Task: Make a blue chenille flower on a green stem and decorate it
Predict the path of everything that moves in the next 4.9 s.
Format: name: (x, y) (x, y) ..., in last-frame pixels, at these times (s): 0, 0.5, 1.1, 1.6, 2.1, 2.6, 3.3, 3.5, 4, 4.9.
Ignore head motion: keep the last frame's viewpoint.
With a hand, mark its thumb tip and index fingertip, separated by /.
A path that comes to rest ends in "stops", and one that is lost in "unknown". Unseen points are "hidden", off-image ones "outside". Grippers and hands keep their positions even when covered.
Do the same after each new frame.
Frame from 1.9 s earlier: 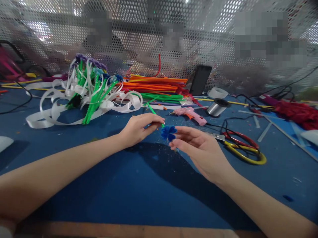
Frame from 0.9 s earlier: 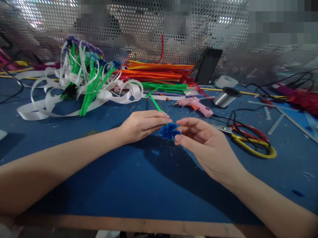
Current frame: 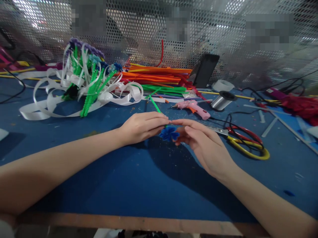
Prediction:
blue chenille flower on green stem: (169, 134) (169, 134) (168, 137) (175, 142) (175, 135) (174, 136) (175, 137) (176, 137) (173, 137) (173, 139)
left hand: (162, 129)/(170, 125) (156, 127)/(171, 126) (157, 128)/(172, 127) (166, 133)/(179, 134) (170, 132)/(176, 128) (167, 131)/(165, 123) (173, 147)/(173, 131) stops
right hand: (184, 127)/(174, 123) (188, 122)/(179, 120) (195, 119)/(185, 121) (197, 117)/(187, 121) (188, 126)/(184, 124) (170, 134)/(165, 124) (176, 132)/(168, 132) (177, 131)/(167, 130) (176, 131)/(164, 131) (176, 133)/(165, 133)

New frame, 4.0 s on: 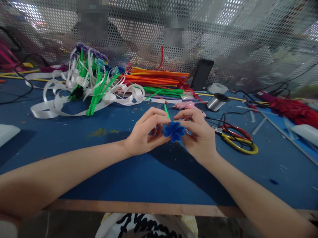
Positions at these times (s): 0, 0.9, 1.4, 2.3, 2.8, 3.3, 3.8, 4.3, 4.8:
blue chenille flower on green stem: (174, 131) (174, 132) (174, 132) (175, 132) (176, 131) (176, 130) (181, 128) (182, 130) (183, 134)
left hand: (173, 137)/(171, 127) (172, 138)/(173, 126) (173, 138)/(172, 129) (171, 136)/(173, 127) (173, 136)/(173, 126) (170, 133)/(174, 125) (171, 132)/(176, 125) (173, 130)/(178, 125) (175, 136)/(183, 129)
right hand: (176, 126)/(166, 126) (176, 127)/(167, 128) (175, 128)/(167, 128) (176, 128)/(169, 128) (175, 129)/(170, 125) (176, 131)/(176, 127) (180, 129)/(179, 125) (179, 130)/(179, 121) (181, 130)/(176, 127)

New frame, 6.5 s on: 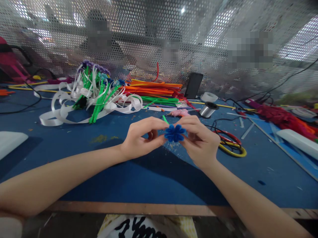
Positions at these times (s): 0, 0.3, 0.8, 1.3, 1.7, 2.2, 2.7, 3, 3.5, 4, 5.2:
blue chenille flower on green stem: (174, 134) (174, 133) (175, 134) (174, 135) (173, 136) (173, 140) (172, 141) (172, 138) (176, 135) (172, 133) (172, 134)
left hand: (168, 137)/(170, 131) (167, 135)/(169, 132) (167, 136)/(167, 135) (167, 135)/(168, 134) (165, 135)/(167, 137) (165, 142)/(167, 141) (162, 138)/(168, 137) (163, 138)/(169, 136) (166, 136)/(170, 135) (167, 134)/(169, 132) (166, 134)/(167, 132)
right hand: (175, 134)/(174, 130) (174, 135)/(173, 135) (175, 136)/(173, 136) (174, 137)/(172, 137) (174, 136)/(173, 136) (174, 139)/(172, 141) (175, 140)/(171, 142) (174, 138)/(173, 141) (175, 135)/(176, 136) (174, 137)/(174, 135) (174, 137)/(171, 134)

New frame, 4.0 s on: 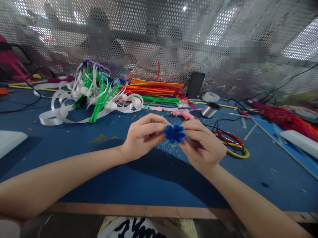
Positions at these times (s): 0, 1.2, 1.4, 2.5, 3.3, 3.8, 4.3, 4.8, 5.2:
right hand: (176, 138)/(176, 136) (176, 137)/(173, 135) (175, 136)/(174, 134) (177, 138)/(175, 138) (176, 135)/(175, 134) (176, 136)/(176, 135) (176, 138)/(176, 137) (177, 136)/(175, 132) (175, 136)/(170, 139)

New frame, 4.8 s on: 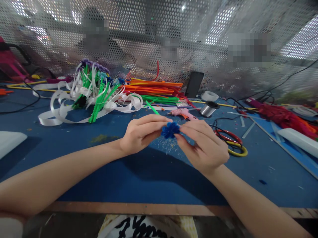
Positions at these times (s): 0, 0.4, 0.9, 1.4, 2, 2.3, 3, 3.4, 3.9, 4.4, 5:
blue chenille flower on green stem: (170, 130) (168, 130) (165, 127) (165, 129) (165, 131) (159, 129) (164, 136) (165, 140) (157, 131) (156, 134) (169, 128)
left hand: (163, 131)/(173, 128) (162, 133)/(171, 129) (159, 130)/(166, 127) (160, 131)/(168, 128) (160, 132)/(167, 130) (153, 130)/(164, 127) (158, 136)/(167, 136) (158, 139)/(169, 140) (155, 134)/(162, 130) (159, 140)/(170, 130) (162, 132)/(170, 125)
right hand: (176, 134)/(174, 130) (174, 135)/(170, 137) (175, 134)/(169, 128) (171, 132)/(169, 132) (167, 133)/(167, 135) (181, 119)/(175, 133) (176, 127)/(170, 134) (181, 121)/(171, 133) (181, 120)/(172, 134) (180, 122)/(171, 135) (173, 132)/(172, 135)

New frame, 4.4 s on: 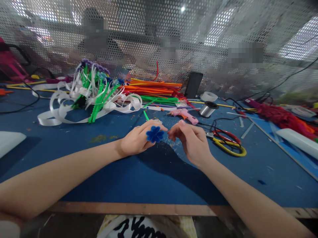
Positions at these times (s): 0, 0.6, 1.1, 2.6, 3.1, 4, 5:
blue chenille flower on green stem: (155, 134) (168, 129) (169, 130) (172, 125) (175, 131) (176, 143) (176, 137)
left hand: (158, 140)/(169, 131) (161, 132)/(169, 125) (162, 134)/(171, 126) (163, 126)/(169, 124) (169, 132)/(172, 129) (170, 138)/(172, 141) (167, 136)/(170, 137)
right hand: (179, 122)/(170, 135) (172, 133)/(170, 135) (173, 130)/(173, 134) (175, 131)/(176, 127) (174, 134)/(178, 126) (177, 138)/(176, 140) (178, 136)/(176, 134)

